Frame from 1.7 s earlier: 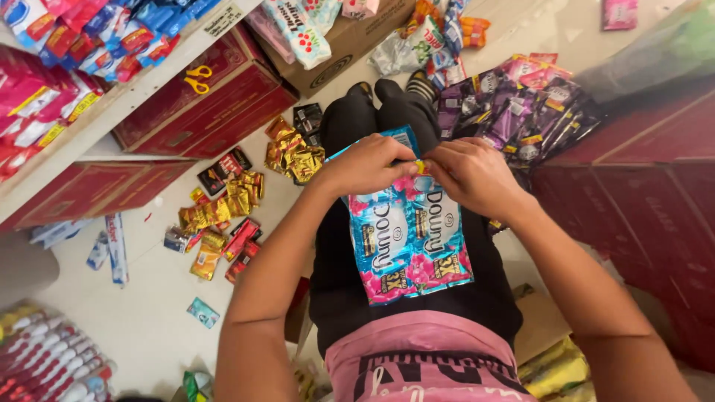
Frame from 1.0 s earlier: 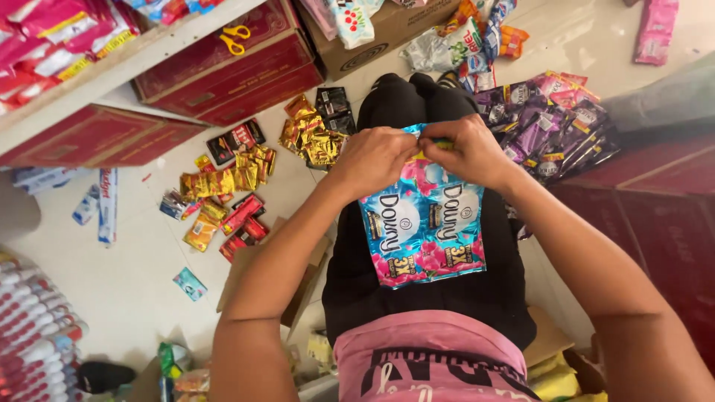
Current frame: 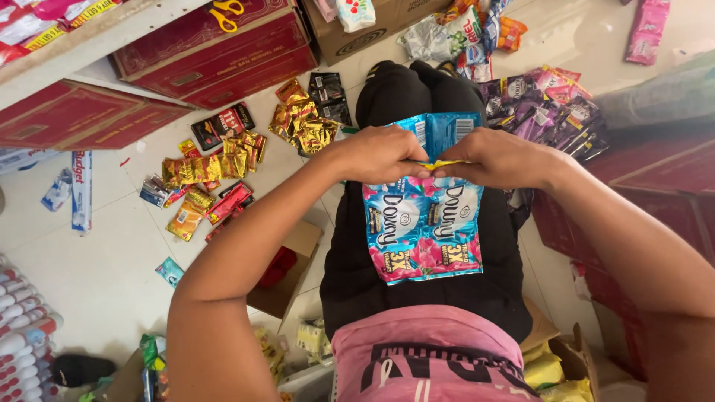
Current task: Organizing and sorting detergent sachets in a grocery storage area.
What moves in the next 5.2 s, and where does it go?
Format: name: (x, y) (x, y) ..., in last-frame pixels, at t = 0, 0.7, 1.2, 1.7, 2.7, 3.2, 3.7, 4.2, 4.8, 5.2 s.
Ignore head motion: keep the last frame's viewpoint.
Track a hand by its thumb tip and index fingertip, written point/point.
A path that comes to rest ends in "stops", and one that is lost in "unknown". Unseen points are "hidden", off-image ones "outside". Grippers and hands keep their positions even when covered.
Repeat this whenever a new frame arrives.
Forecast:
blue and pink Downy sachet: (393, 223) (393, 226) (395, 215) (387, 213) (381, 201) (380, 194) (379, 199) (381, 204) (381, 212) (387, 223)
blue and pink Downy sachet: (452, 214) (452, 223) (457, 211) (443, 193) (442, 196) (435, 182) (436, 183) (440, 180) (436, 201) (445, 218)
left hand: (426, 178)/(415, 174) (415, 208)/(413, 176) (416, 178)/(403, 165) (390, 184)/(398, 165) (382, 174)/(402, 160) (391, 148)/(386, 122) (392, 176)/(385, 103) (400, 181)/(389, 148) (401, 186)/(393, 159) (415, 199)/(405, 154)
right hand: (445, 177)/(437, 173) (436, 209)/(429, 189) (432, 182)/(437, 174) (472, 142)/(485, 132) (451, 163)/(442, 159) (433, 161)/(427, 156) (429, 175)/(435, 157) (430, 164)/(438, 138) (411, 189)/(407, 126) (415, 193)/(427, 172)

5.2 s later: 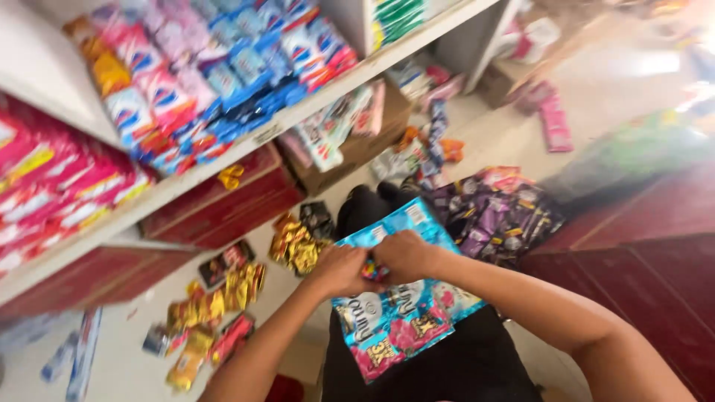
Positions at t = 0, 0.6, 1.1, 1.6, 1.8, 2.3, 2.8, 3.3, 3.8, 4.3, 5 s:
blue and pink Downy sachet: (365, 320) (354, 297) (357, 295) (360, 303) (357, 304) (360, 301) (353, 304) (362, 311) (357, 302) (350, 295) (350, 298)
blue and pink Downy sachet: (416, 304) (409, 288) (399, 273) (402, 285) (402, 283) (399, 286) (397, 286) (388, 288) (403, 274) stops
left hand: (383, 292)/(367, 254) (356, 261)/(345, 258) (365, 266)/(355, 261) (367, 287)/(357, 263) (366, 285)/(360, 266) (364, 280)/(359, 265) (380, 310)/(357, 267) (377, 304)/(361, 305) (376, 297)/(356, 295) (376, 295)/(359, 292) (371, 294)/(368, 289)
right hand: (384, 286)/(390, 266) (376, 268)/(378, 255) (376, 260)/(372, 251) (385, 281)/(379, 259) (383, 279)/(381, 261) (381, 271)/(381, 259) (381, 279)/(373, 263) (402, 259)/(388, 264) (401, 266)/(400, 253) (392, 282)/(412, 251) (395, 281)/(390, 260)

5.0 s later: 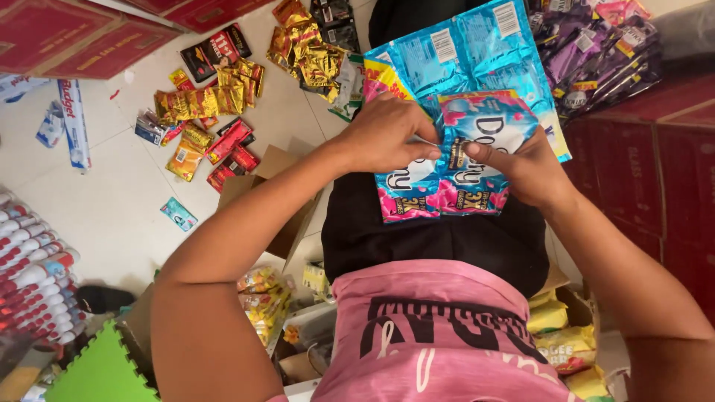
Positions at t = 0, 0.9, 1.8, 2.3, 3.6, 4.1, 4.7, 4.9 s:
blue and pink Downy sachet: (402, 156) (400, 164) (404, 174) (404, 175) (401, 165) stops
blue and pink Downy sachet: (483, 140) (475, 141) (482, 157) (479, 160) (493, 141) (500, 147) (464, 124) (470, 130)
left hand: (433, 158)/(429, 150) (428, 191)/(432, 173) (428, 190)/(428, 173) (426, 203)/(424, 185) (441, 208)/(423, 193) (443, 205)/(439, 198) (446, 209)/(433, 194) (444, 199)/(432, 187)
right hand: (468, 150)/(470, 119) (483, 183)/(474, 159) (485, 167)/(474, 153) (479, 173)/(467, 161) (483, 190)/(480, 174) (496, 188)/(496, 167) (462, 189)/(468, 160) (455, 187)/(465, 168)

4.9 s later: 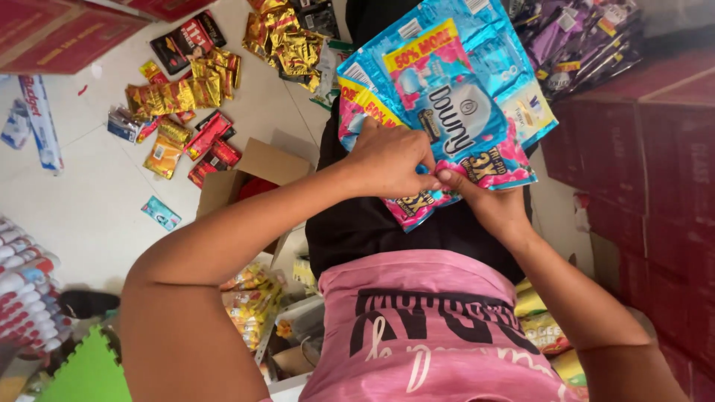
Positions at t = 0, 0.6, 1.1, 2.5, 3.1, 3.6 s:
blue and pink Downy sachet: (387, 154) (393, 150) (389, 149) (390, 151) (366, 173) (369, 169)
blue and pink Downy sachet: (458, 114) (458, 96) (443, 104) (461, 96) (576, 123) (498, 74)
left hand: (433, 188)/(421, 176) (445, 180)/(432, 172) (436, 203)/(424, 190) (433, 190)/(421, 186) (434, 194)/(435, 186) (504, 63)/(514, 32)
right hand: (445, 175)/(454, 154) (462, 156)/(466, 136) (449, 185)/(454, 152) (456, 168)/(469, 146) (537, 140)/(562, 116) (449, 180)/(464, 153)

